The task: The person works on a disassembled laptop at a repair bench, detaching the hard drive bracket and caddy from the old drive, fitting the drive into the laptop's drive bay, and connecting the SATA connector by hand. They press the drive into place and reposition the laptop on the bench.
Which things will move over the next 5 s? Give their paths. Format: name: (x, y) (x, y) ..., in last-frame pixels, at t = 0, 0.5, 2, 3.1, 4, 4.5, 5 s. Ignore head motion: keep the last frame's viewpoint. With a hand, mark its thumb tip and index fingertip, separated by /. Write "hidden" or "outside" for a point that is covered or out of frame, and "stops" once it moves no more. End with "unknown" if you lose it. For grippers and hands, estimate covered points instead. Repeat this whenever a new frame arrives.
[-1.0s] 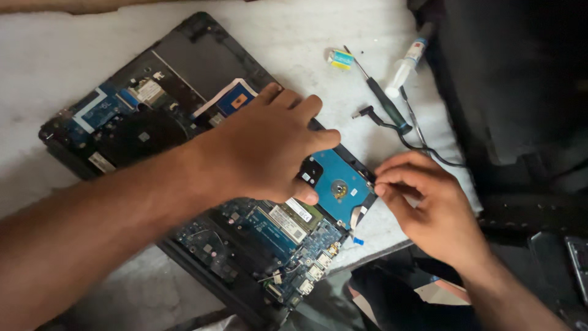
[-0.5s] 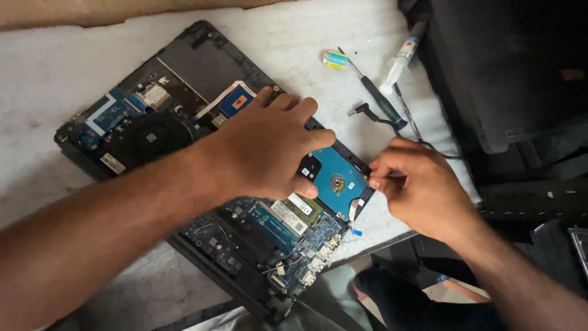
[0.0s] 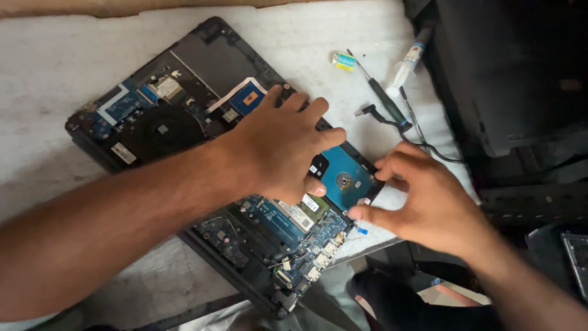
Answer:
blue-backed laptop hard drive: (337, 175) (337, 176) (337, 178) (343, 184) stops
left hand: (313, 197)/(340, 138) (313, 199)/(339, 136) (314, 200)/(357, 145) (312, 203)/(367, 177) (316, 207)/(375, 179) (317, 208)/(371, 180) (318, 195)/(364, 178)
right hand: (354, 216)/(377, 182) (344, 224)/(377, 185) (373, 184)/(372, 180) (382, 183)/(382, 181) (387, 184)/(390, 185) (383, 186)/(391, 184) (370, 182)/(385, 175)

